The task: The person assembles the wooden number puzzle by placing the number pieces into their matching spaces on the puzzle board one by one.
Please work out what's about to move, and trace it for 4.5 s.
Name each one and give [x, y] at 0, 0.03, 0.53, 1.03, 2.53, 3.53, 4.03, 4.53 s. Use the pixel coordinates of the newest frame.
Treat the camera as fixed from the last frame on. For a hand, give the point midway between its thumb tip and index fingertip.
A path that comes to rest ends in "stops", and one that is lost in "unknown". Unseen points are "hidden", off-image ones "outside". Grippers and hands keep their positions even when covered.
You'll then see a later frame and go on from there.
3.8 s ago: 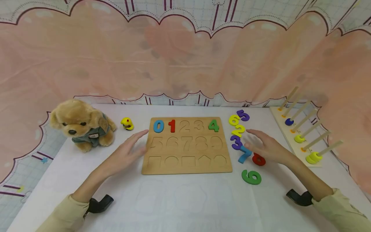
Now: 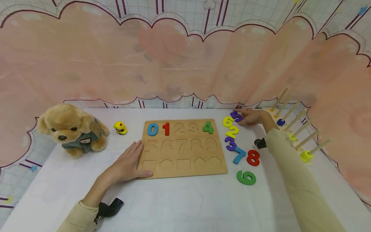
purple wooden number 5: [237, 117] [236, 117] [237, 117] hidden [180, 144] [150, 148] stops

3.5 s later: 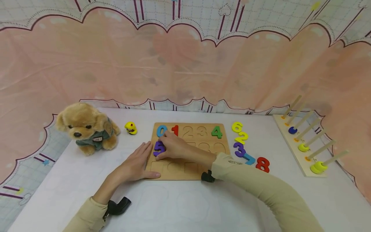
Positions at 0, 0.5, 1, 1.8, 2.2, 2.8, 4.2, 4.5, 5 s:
green wooden number 9: [255, 185] [255, 185] [255, 185] [255, 185] [255, 185] [255, 185] [255, 183] [248, 155] [226, 136]
right hand: [153, 150] [154, 150] [153, 146] [205, 128] [227, 146] [242, 166] [243, 183] [237, 157] [217, 138]

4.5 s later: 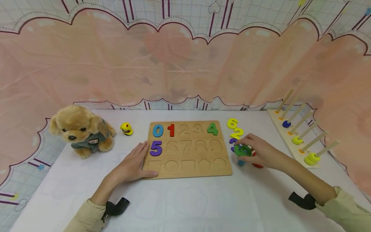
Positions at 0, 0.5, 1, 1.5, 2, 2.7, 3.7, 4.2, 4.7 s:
green wooden number 9: [243, 151] [221, 133] [219, 134] [219, 137] [218, 139] [217, 141] [216, 146] stops
right hand: [233, 153] [213, 135] [211, 135] [211, 139] [210, 141] [208, 143] [212, 151] stops

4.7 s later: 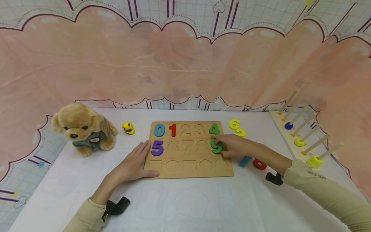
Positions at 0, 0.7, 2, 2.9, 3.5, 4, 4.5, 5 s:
yellow wooden number 6: [235, 124] [235, 124] [235, 124] [234, 124] [234, 123] [234, 122] [236, 121] [216, 124]
right hand: [214, 151] [215, 150] [245, 130] [230, 122] [228, 123] [229, 123] [230, 122] [208, 127]

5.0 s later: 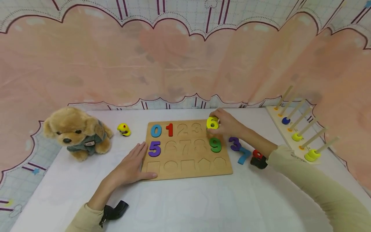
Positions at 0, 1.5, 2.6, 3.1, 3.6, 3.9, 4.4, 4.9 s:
yellow wooden number 6: [213, 122] [170, 148] stops
right hand: [205, 125] [162, 150] [238, 158] [248, 160] [251, 157] stops

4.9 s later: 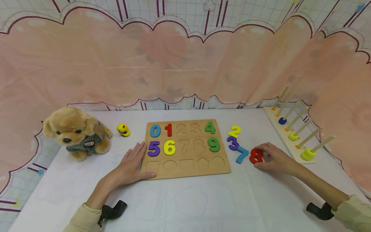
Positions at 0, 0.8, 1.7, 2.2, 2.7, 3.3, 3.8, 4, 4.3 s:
red wooden number 8: [256, 156] [229, 149] [198, 144] stops
right hand: [250, 156] [223, 149] [192, 145] [192, 146] [217, 140] [235, 151] [234, 153] stops

